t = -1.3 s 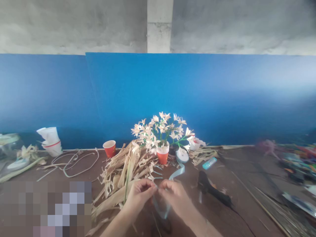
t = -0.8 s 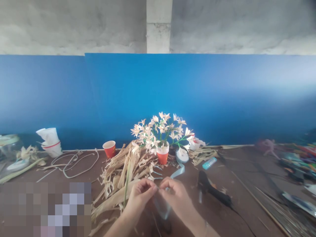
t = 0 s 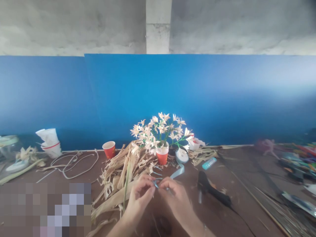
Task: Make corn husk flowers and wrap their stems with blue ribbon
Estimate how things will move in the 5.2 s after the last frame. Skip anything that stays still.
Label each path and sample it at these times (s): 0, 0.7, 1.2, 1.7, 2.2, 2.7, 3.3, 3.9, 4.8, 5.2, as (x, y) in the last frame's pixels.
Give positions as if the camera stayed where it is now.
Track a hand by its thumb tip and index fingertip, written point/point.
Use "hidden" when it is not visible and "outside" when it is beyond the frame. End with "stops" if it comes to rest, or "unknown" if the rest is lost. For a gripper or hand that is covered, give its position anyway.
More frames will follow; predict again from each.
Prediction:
corn husk flower with stem: (154, 184) (159, 201) (163, 216) (162, 202) (160, 206) (160, 205) (159, 199) (155, 197) stops
light blue ribbon: (162, 188) (165, 207) (173, 177) (174, 175) (174, 175) (176, 175) (175, 176) (175, 176) (172, 198) (172, 181)
black hot glue gun: (211, 189) (211, 189) (211, 189) (211, 189) (211, 189) (211, 189) (211, 189) (211, 189) (203, 181) (179, 195)
left hand: (154, 186)/(155, 193) (159, 189)/(157, 194) (162, 200)/(160, 204) (166, 195)/(162, 200) (163, 197)/(161, 202) (162, 195)/(160, 200) (164, 193)/(160, 197) (159, 189)/(157, 194) stops
right hand: (158, 189)/(159, 195) (165, 185)/(158, 178) (158, 194)/(155, 194) (160, 182)/(163, 187) (162, 190)/(163, 194) (161, 187)/(163, 191) (161, 186)/(161, 191) (160, 188)/(160, 192) (198, 182)/(196, 179) (173, 195)/(175, 199)

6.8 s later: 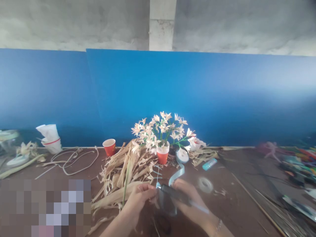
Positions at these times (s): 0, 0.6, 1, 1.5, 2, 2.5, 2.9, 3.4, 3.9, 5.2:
light blue ribbon: (172, 180) (172, 198) (172, 198) (164, 186) (169, 189) (179, 180) (164, 196) (176, 196) (163, 194) (168, 213)
black hot glue gun: (178, 196) (194, 187) (209, 188) (215, 191) stops
left hand: (159, 189)/(157, 195) (158, 187)/(155, 192) (159, 189)/(156, 194) (158, 189)/(156, 195) (158, 187)/(155, 199) (149, 196)/(153, 203) (159, 195)/(159, 203) (156, 195)/(162, 200) (154, 187)/(162, 187) (156, 191)/(160, 192)
right hand: (173, 196)/(179, 202) (198, 191)/(194, 187) (216, 195)/(209, 185) (168, 189)/(164, 184) (174, 196)/(170, 200) (168, 199)/(167, 205) (167, 189)/(164, 192) (168, 190)/(164, 190) (167, 200)/(161, 187) (162, 189)/(157, 192)

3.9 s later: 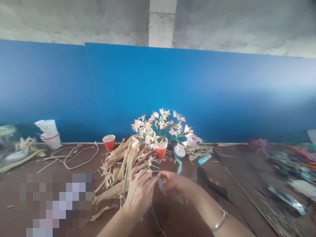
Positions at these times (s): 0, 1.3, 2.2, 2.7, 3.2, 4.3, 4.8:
light blue ribbon: (161, 186) (166, 202) (165, 202) (165, 203) (166, 204) stops
left hand: (153, 179)/(161, 179) (155, 183)/(159, 184) (153, 187)/(158, 191) (152, 189)/(157, 192) (152, 188)/(156, 191) (154, 186)/(159, 187) (154, 187)/(158, 191)
right hand: (165, 190)/(159, 180) (160, 181)/(156, 184) (159, 182)/(158, 187) (159, 182)/(158, 188) (156, 186)/(158, 190) (161, 184)/(162, 190) (160, 186)/(160, 191)

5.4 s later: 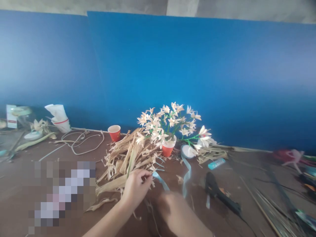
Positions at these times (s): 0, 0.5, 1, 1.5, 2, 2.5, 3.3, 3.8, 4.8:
light blue ribbon: (165, 187) (170, 194) (162, 186) (159, 182) (157, 179) stops
dark scissors: hidden (152, 206) (160, 205) (182, 206) (170, 194) (167, 194) (164, 194) stops
left hand: (149, 177)/(152, 179) (152, 174)/(150, 176) (149, 168)/(145, 171) (143, 164)/(141, 167) (146, 168)/(142, 170) (150, 172)/(147, 174) (152, 175)/(148, 177) (152, 174)/(147, 175) (153, 176)/(148, 178)
right hand: (161, 205)/(158, 209) (155, 227)/(151, 211) (173, 213)/(159, 200) (171, 206)/(167, 197) (168, 197)/(164, 192) (160, 197)/(158, 189) (156, 197)/(155, 187) (157, 196)/(156, 189) (155, 194)/(157, 192)

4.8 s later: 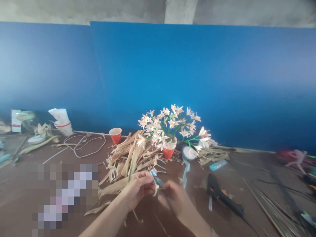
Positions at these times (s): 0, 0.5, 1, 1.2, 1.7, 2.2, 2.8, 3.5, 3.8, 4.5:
corn husk flower with stem: (157, 188) (157, 187) (158, 187) (157, 188) (158, 190) (158, 192) (159, 194) (159, 196) (156, 193) (156, 195)
right hand: (157, 196)/(159, 194) (158, 197)/(161, 193) (158, 197)/(161, 194) (158, 198)/(160, 194) (158, 200)/(160, 196) (160, 201)/(161, 196) (159, 197)/(161, 198) (159, 199)/(163, 199) (162, 202)/(162, 195) (162, 200)/(159, 194)

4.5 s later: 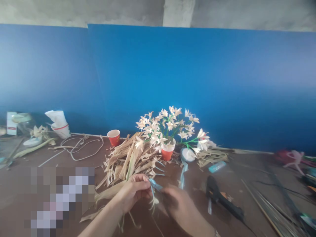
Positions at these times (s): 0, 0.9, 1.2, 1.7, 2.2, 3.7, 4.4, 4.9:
corn husk flower with stem: (154, 199) (158, 200) (159, 199) (159, 202) (158, 205) (158, 201) (158, 204) (155, 197)
light blue ribbon: (157, 186) (158, 189) (160, 186) (160, 188) (159, 189) (160, 189) stops
dark scissors: (164, 203) (168, 207) (169, 206) (169, 207) (167, 207) (167, 204) (165, 200) (170, 198)
left hand: (151, 183)/(148, 185) (153, 186)/(150, 186) (154, 187)/(150, 187) (155, 188)/(151, 188) (156, 192)/(152, 189) (154, 187)/(152, 188) (155, 191)/(153, 187) (150, 183)/(148, 184)
right hand: (160, 204)/(158, 197) (158, 208)/(158, 202) (157, 209)/(157, 201) (157, 205)/(159, 202) (157, 206)/(159, 200) (160, 204)/(158, 200) (159, 203)/(158, 199) (162, 204)/(163, 190)

